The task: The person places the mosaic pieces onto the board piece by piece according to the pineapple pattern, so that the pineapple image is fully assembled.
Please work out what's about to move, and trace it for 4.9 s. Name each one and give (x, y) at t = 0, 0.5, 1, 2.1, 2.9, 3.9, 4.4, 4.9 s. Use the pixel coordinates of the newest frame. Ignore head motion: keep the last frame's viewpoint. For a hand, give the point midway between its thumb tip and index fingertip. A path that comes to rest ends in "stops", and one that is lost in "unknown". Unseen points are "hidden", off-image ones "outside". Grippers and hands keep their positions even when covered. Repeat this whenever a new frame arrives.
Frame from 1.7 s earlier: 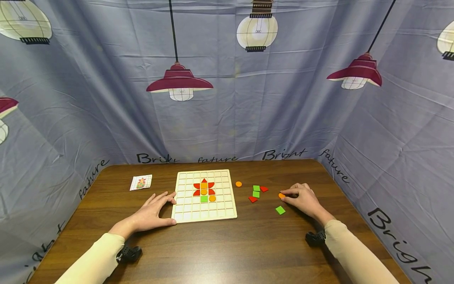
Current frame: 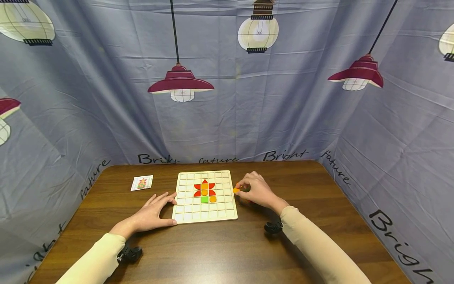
orange round mosaic piece: (236, 191) (207, 198) (197, 200) stops
right hand: (241, 192) (211, 200) (201, 201) (215, 187) (245, 183) (243, 186) stops

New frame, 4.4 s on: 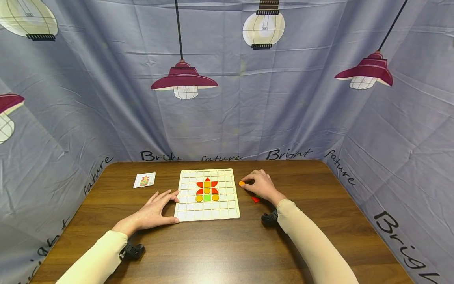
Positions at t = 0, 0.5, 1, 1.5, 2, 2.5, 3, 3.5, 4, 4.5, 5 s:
orange round mosaic piece: (242, 184) (241, 184) (241, 184) (231, 185) (212, 201) (207, 204) stops
right hand: (246, 184) (245, 185) (246, 186) (235, 187) (217, 202) (212, 207) (212, 206) (210, 207) (230, 190) (257, 185) (267, 191)

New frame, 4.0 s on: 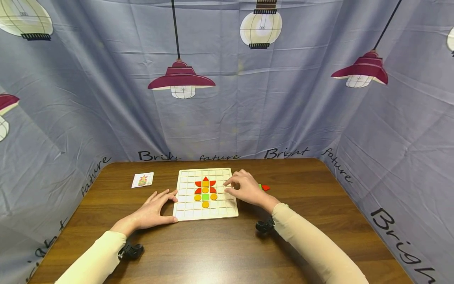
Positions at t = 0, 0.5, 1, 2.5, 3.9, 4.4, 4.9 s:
green square mosaic piece: (258, 187) (258, 187) (258, 187) (257, 187) (220, 201) (215, 204) (214, 204)
right hand: (229, 189) (255, 184) (265, 189) (263, 189) (227, 202) (221, 204) (221, 204)

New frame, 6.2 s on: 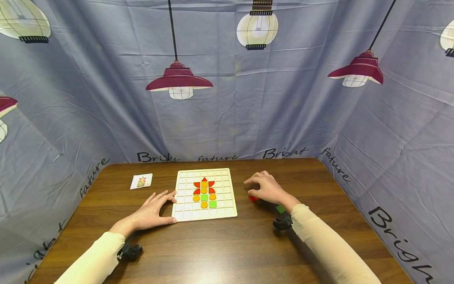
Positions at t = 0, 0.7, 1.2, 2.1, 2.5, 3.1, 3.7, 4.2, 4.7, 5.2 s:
green square mosaic piece: hidden (255, 193) (252, 192) (251, 192) (251, 192) (251, 192) (249, 191) (222, 193) (198, 202) (196, 205)
right hand: (251, 188) (261, 193) (258, 193) (258, 193) (257, 194) (258, 194) (255, 193) (229, 195) (205, 203) (204, 205)

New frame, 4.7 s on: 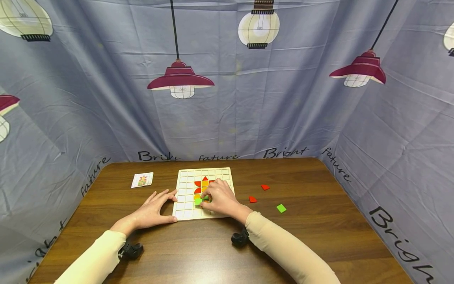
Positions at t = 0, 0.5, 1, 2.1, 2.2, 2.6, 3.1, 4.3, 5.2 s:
right hand: (206, 202) (204, 204) (205, 204) (258, 183) (261, 183) (271, 188) (273, 189) (272, 192) (273, 193)

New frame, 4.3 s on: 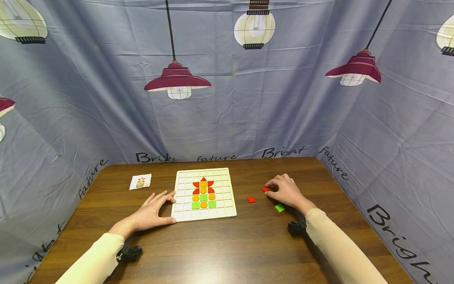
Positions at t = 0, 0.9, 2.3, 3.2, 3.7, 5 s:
red quarter-circle mosaic piece: (266, 189) (266, 191) (213, 210) stops
right hand: (270, 191) (271, 193) (218, 213) (218, 211) (234, 201) (285, 207)

